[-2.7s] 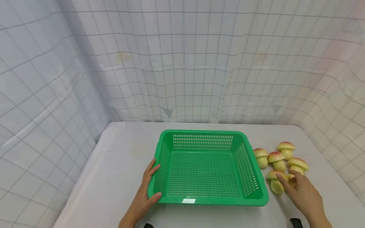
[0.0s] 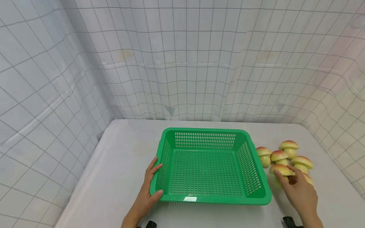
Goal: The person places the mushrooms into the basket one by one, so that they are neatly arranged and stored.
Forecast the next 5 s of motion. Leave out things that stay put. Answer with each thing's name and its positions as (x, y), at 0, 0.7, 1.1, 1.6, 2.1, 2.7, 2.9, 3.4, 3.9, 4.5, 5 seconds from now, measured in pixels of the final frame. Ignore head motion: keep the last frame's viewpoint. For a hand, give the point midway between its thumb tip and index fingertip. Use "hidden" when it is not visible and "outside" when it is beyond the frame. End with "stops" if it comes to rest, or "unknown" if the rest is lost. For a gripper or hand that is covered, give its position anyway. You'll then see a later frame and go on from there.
yellow toy mushroom with red cap: (281, 174) (281, 169) (281, 165) (278, 160) (269, 157) (256, 152) (253, 149) (244, 142) (228, 139) (207, 142) (194, 147)
right hand: (277, 169) (277, 165) (277, 162) (274, 157) (264, 154) (249, 150) (247, 147) (237, 141) (221, 138) (198, 140) (185, 143)

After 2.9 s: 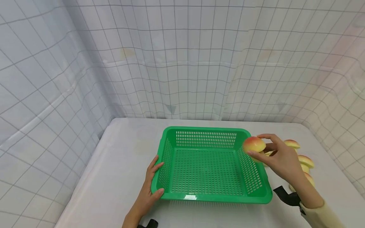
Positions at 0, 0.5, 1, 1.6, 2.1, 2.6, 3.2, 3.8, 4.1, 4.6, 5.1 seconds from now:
yellow toy mushroom with red cap: (254, 148) (245, 141) (229, 138) (208, 141) (195, 146) (189, 152) (185, 153) stops
right hand: (248, 146) (238, 140) (222, 137) (199, 138) (186, 142) (180, 149) (177, 150) (176, 150) (176, 150) (176, 150) (179, 149)

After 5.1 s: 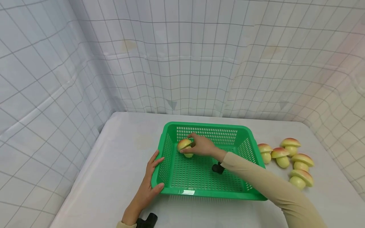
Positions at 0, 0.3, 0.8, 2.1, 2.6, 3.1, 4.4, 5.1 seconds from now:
yellow toy mushroom with red cap: (300, 179) (300, 179) (300, 179) (300, 179) (300, 179) (299, 180) (297, 179) (299, 172)
right hand: (179, 144) (184, 140) (212, 121) (310, 164) (305, 171) (302, 173) (299, 174) (302, 166)

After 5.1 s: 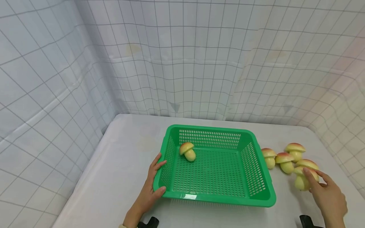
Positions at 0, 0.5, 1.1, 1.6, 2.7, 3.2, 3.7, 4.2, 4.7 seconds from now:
yellow toy mushroom with red cap: (305, 178) (301, 168) (285, 158) (270, 151) (235, 140) (222, 144) (215, 148) (213, 151) (212, 153)
right hand: (307, 172) (303, 161) (283, 150) (265, 143) (225, 135) (212, 139) (205, 143) (202, 147) (202, 149)

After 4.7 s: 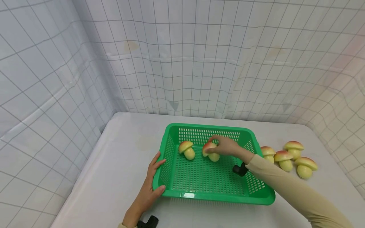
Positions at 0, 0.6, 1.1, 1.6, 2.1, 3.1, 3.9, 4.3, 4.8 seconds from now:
right hand: (201, 147) (201, 146) (201, 146) (202, 145) (227, 135) (309, 156) (305, 163) stops

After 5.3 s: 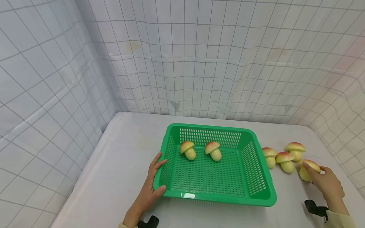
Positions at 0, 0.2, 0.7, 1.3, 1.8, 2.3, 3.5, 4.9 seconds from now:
yellow toy mushroom with red cap: (309, 170) (309, 170) (312, 168) (314, 164) (311, 160) (305, 154) (274, 149) (239, 142)
right hand: (308, 166) (309, 165) (312, 164) (314, 160) (313, 158) (306, 153) (271, 145) (230, 139)

